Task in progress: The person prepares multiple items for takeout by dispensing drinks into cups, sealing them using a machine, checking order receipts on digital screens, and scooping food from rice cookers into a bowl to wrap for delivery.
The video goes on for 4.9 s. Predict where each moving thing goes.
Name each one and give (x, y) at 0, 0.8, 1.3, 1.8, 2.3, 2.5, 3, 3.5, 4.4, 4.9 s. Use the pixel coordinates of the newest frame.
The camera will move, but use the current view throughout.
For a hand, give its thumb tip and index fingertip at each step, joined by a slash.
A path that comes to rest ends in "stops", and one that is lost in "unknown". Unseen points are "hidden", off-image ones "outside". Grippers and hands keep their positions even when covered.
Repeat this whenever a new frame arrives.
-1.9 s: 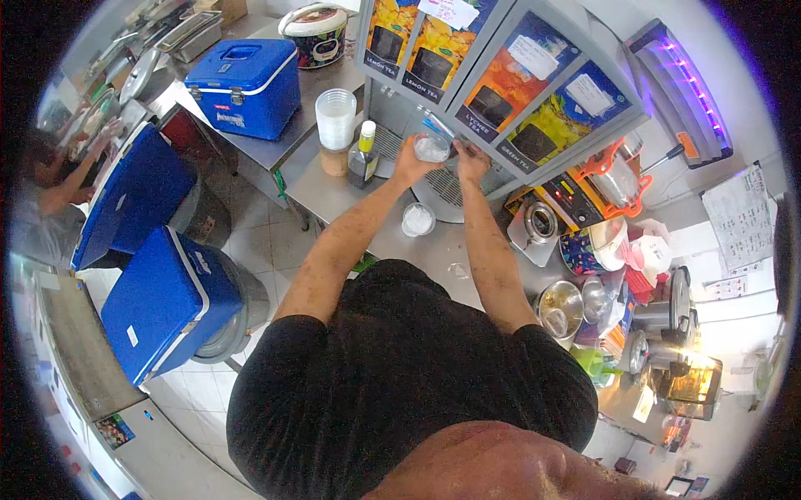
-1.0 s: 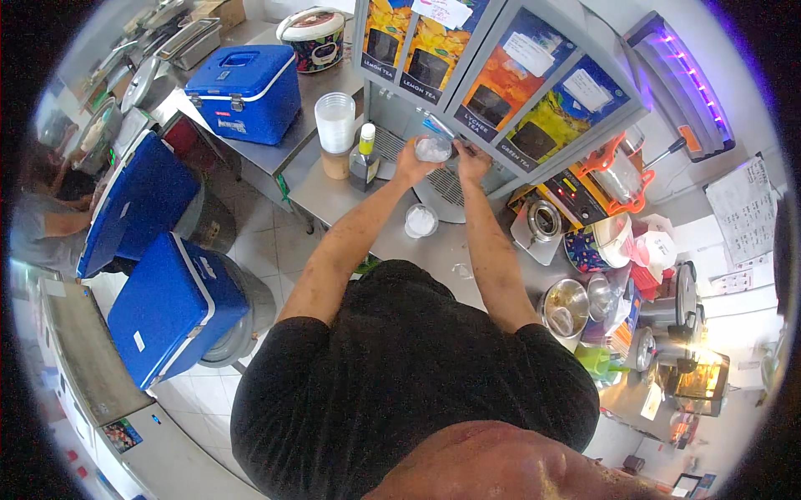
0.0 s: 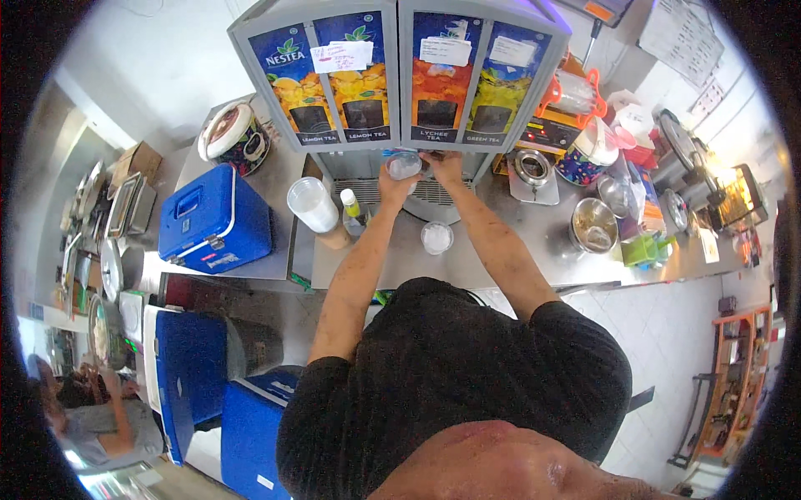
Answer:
clear plastic cup for brown iced tea: (403, 166) (411, 162) (417, 166) (419, 168) (419, 160) (416, 162) (421, 162) (422, 167) (434, 181) (434, 193)
small clear measuring cup: (432, 156) (439, 149) (430, 157) (433, 159) (451, 142) (448, 143) (455, 145) (456, 148) (444, 172) (464, 174)
left hand: (421, 176)/(396, 159) (429, 172)/(401, 155) (433, 178)/(407, 155) (436, 182)/(417, 163) (435, 173)/(411, 153) (435, 173)/(411, 154) (436, 176)/(412, 155) (439, 179)/(416, 159) (446, 195)/(428, 166) (449, 210)/(431, 182)
right hand: (419, 157)/(428, 148) (429, 149)/(439, 142) (438, 164)/(433, 146) (442, 161)/(432, 151) (436, 141)/(452, 134) (432, 140)/(446, 137) (440, 141)/(449, 142) (443, 142)/(453, 141) (456, 174)/(443, 164) (466, 186)/(467, 164)

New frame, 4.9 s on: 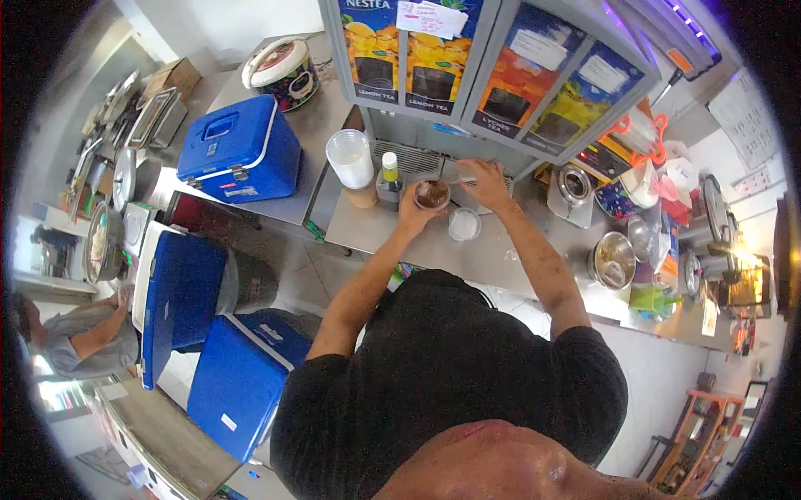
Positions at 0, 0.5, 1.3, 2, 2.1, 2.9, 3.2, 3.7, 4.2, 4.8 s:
clear plastic cup for brown iced tea: (431, 195) (459, 244) (432, 244) stops
small clear measuring cup: (461, 174) (548, 226) (513, 196) (465, 160) (465, 160) (438, 189) (453, 191) (455, 202) (453, 205) (450, 206)
green syrup bottle with yellow neck: (390, 182) (390, 182) (472, 186) (428, 245) (419, 245) (369, 239) (364, 233) (364, 237) stops
white bottle cap: (389, 160) (389, 160) (493, 182) (497, 235) (490, 237) (473, 239) stops
left hand: (446, 211)/(427, 182) (470, 261)/(460, 239) (445, 248)/(415, 229) (457, 267)/(431, 229) (452, 267)/(425, 231) (385, 278)/(357, 239) (370, 281)/(348, 227) (364, 293)/(347, 229) (360, 296)/(344, 232) (353, 297)/(338, 234)
right hand: (462, 186)/(463, 164) (538, 221)/(564, 211) (478, 181)/(493, 176) (496, 238)/(497, 224) (492, 243)/(493, 228) (450, 214)/(439, 179) (466, 222)/(454, 186) (469, 233)/(455, 196) (468, 234)/(454, 196) (464, 237)/(449, 202)

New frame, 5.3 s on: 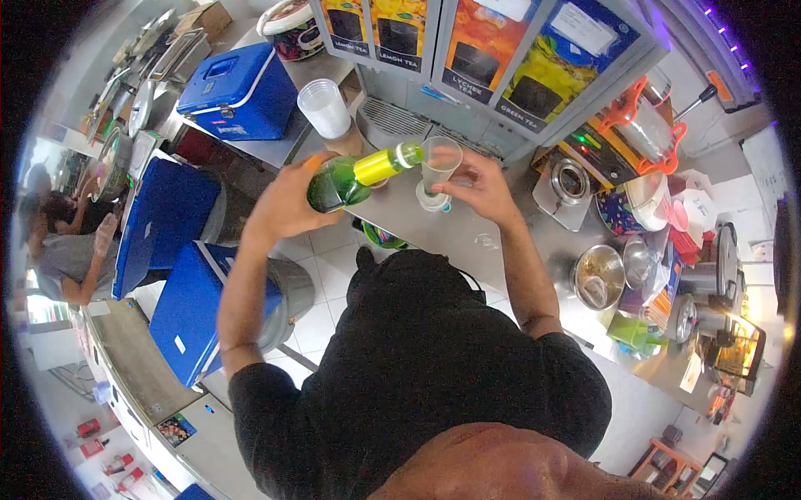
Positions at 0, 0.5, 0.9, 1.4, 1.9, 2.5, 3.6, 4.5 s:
small clear measuring cup: (441, 161) (457, 185) (450, 188) (492, 169) (507, 144) (501, 140) (512, 140) (509, 136)
green syrup bottle with yellow neck: (350, 177) (343, 207) (313, 199) (313, 167) (321, 163) stops
white bottle cap: (446, 207) (446, 207) hidden hidden hidden hidden (312, 137) (306, 131)
left hand: (336, 212)/(333, 157) (364, 233)/(344, 197) (341, 222)/(316, 196) (340, 172)/(305, 166) (342, 197)/(312, 193) (445, 211)/(451, 203) (315, 144)/(306, 134) (304, 142)/(305, 132)
right hand: (435, 190)/(434, 154) (465, 193)/(450, 180) (461, 190)/(447, 178) (479, 173)/(496, 168) (496, 136)/(510, 139) (500, 136)/(511, 131) (505, 132)/(514, 127) (498, 131)/(515, 130)

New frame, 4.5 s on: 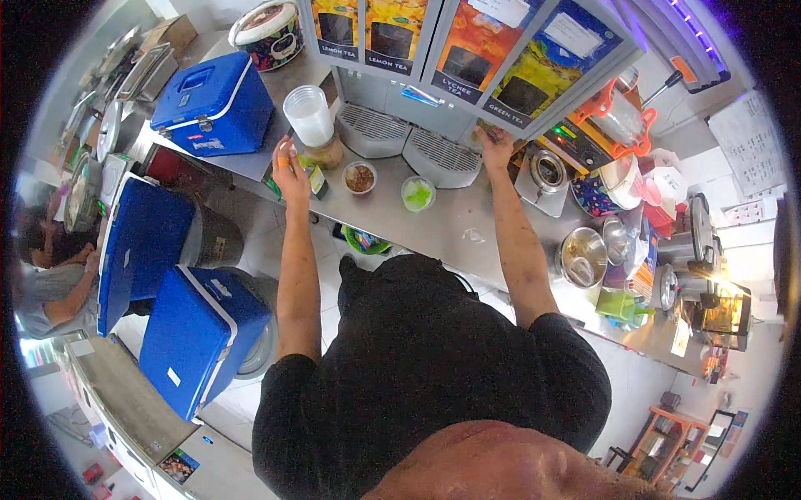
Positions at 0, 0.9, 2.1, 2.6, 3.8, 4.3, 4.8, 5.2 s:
small clear measuring cup: (483, 132) (460, 165) (481, 145) (487, 136) (490, 137) (440, 186) (436, 185) (456, 139)
left hand: (288, 153)/(288, 142) (279, 153)/(279, 145) (273, 165)/(259, 159) (282, 210)/(270, 207) (315, 217)/(312, 214) (402, 228)/(394, 208) (389, 242)/(382, 225) (373, 246)/(368, 236)
right hand: (474, 129)/(489, 127) (456, 178)/(469, 169) (466, 143)/(483, 141) (475, 131)/(490, 125) (481, 136)/(493, 133) (449, 198)/(449, 182) (447, 196)/(443, 181) (442, 151)/(463, 146)

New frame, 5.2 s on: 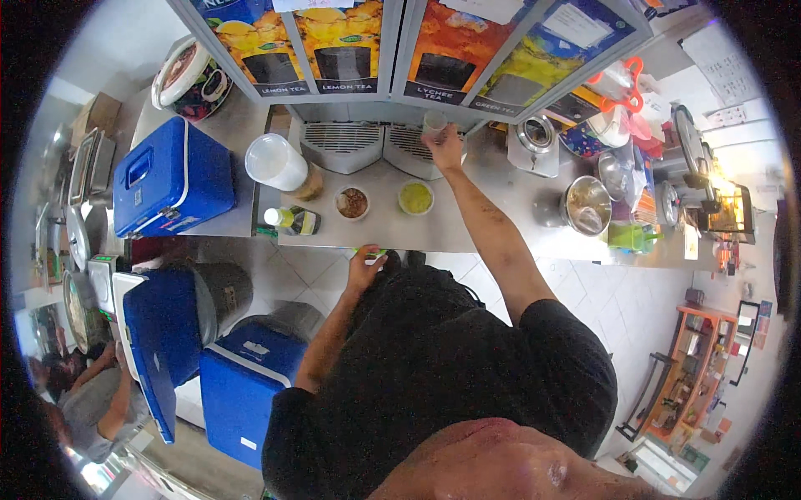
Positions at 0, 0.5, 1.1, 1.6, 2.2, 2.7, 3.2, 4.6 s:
clear plastic cup for green iced tea: (416, 197) (414, 196) (541, 126) (530, 128) hidden hidden hidden (577, 127)
cup sealer's sliding metal tray: (533, 145) (533, 145) (533, 145) (533, 145) (533, 126) (572, 125) hidden (525, 138)
cup sealer's lever with black grip: (645, 14) (645, 14) (645, 14) (645, 14) (645, 14) (654, 18) (672, 138) hidden
left hand: (385, 257)/(376, 248) (397, 256)/(392, 246) (503, 213)/(499, 200) (518, 181)/(508, 172) (537, 126)/(524, 120) (594, 88)/(604, 56) (595, 78)/(617, 71) (515, 173)/(509, 168)
right hand: (422, 140)/(441, 128) (408, 218)/(417, 180) (534, 141)/(547, 114) (520, 137)/(544, 113) (610, 171)/(616, 167) (638, 19)/(630, 19) (652, 124)/(639, 118) (583, 92)/(599, 70)

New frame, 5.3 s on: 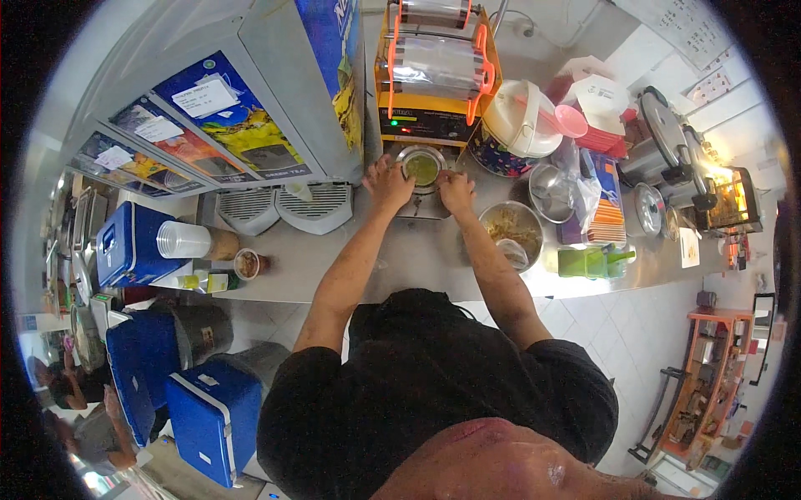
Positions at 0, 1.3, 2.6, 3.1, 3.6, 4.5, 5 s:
clear plastic cup for brown iced tea: (249, 264) (249, 264) (417, 146) (417, 164) (425, 156) hidden hidden
clear plastic cup for green iced tea: (422, 167) (403, 268) (428, 259) stops
cup sealer's sliding metal tray: (422, 182) (422, 182) (422, 182) (422, 182) (424, 170) (430, 153) (416, 157)
cup sealer's lever with black grip: hidden hidden hidden hidden hidden outside (528, 164)
left hand: (413, 181)/(399, 167) (276, 273)/(259, 278) (430, 233)/(415, 207) (425, 281)/(433, 266) (421, 198)/(426, 203) (397, 142)/(429, 150) (388, 152)/(422, 153)
right hand: (441, 179)/(440, 174) (415, 250)/(416, 240) (411, 165)/(431, 130) (408, 178)/(429, 152) (495, 129)/(497, 121) outside (535, 158)/(520, 159)

